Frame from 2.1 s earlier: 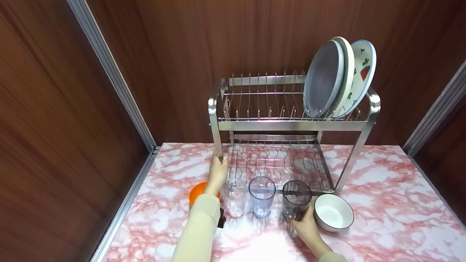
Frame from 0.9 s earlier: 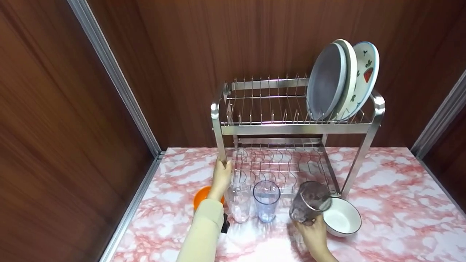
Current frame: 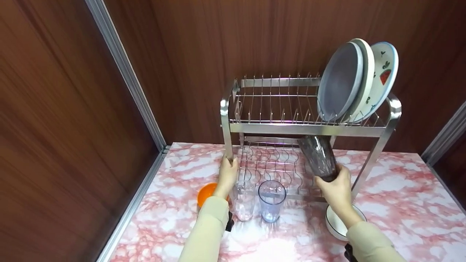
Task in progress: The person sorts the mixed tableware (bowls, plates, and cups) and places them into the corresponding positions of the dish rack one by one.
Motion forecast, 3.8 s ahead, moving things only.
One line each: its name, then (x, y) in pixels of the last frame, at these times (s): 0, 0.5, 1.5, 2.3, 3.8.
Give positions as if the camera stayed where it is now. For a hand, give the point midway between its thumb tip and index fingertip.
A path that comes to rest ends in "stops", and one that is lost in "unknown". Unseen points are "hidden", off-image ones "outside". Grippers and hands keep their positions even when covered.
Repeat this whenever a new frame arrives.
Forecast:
dark gray translucent cup: (319, 156) (310, 149) (299, 155) (299, 152) (298, 149)
right hand: (330, 168) (323, 156) (310, 145) (307, 141) (305, 163)

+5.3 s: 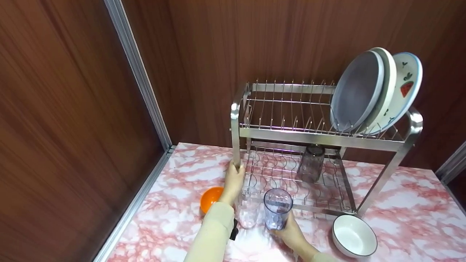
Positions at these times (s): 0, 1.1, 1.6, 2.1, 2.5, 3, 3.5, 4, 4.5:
blue translucent cup: (277, 210) (292, 179) (293, 159) (284, 155) (281, 161) stops
right hand: (279, 216) (298, 193) (305, 165) (294, 151) (291, 149) (291, 148) (289, 147) stops

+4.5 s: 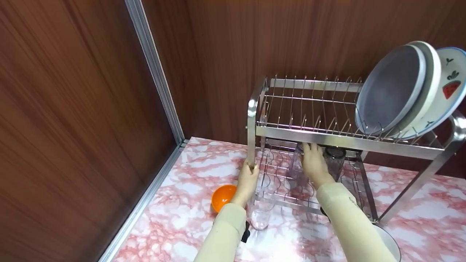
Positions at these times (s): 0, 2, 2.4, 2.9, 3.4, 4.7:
clear cup: (261, 210) (261, 210) (261, 210) (261, 210) (262, 208) (269, 217)
left hand: (260, 162) (248, 171) (248, 209) (257, 212) (264, 202) (277, 200)
right hand: (306, 145) (407, 183) stops

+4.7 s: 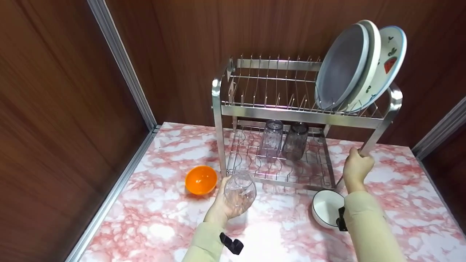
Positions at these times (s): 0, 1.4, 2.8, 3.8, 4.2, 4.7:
clear cup: (240, 192) (246, 140) (249, 138) stops
left hand: (246, 176) (247, 131) (251, 133) (252, 144) (247, 159) (213, 176)

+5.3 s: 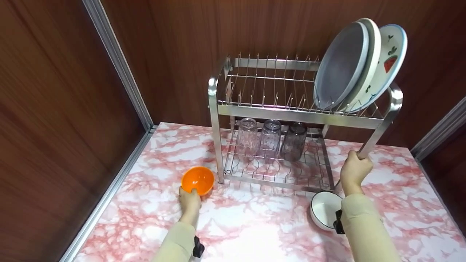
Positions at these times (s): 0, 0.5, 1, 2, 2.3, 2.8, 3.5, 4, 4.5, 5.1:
orange bowl: (198, 182) (202, 187) (215, 191) (257, 201) (260, 199) (258, 193) (248, 162) (243, 155) stops
left hand: (191, 184) (195, 190) (206, 192) (245, 193) (225, 172) (227, 133) (228, 137) stops
right hand: (357, 156) (354, 154) (331, 178) (275, 203) (278, 201) (275, 197) (258, 164) (245, 159) (244, 156) (243, 159)

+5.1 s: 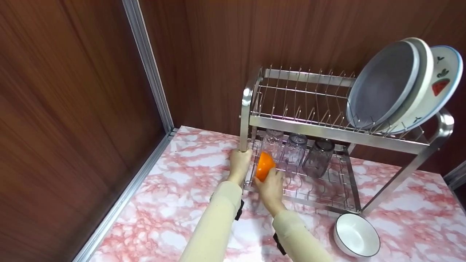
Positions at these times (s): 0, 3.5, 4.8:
white bowl with dark rim: (357, 235) (320, 207) (282, 169)
right hand: (265, 172) (338, 213) (282, 168)

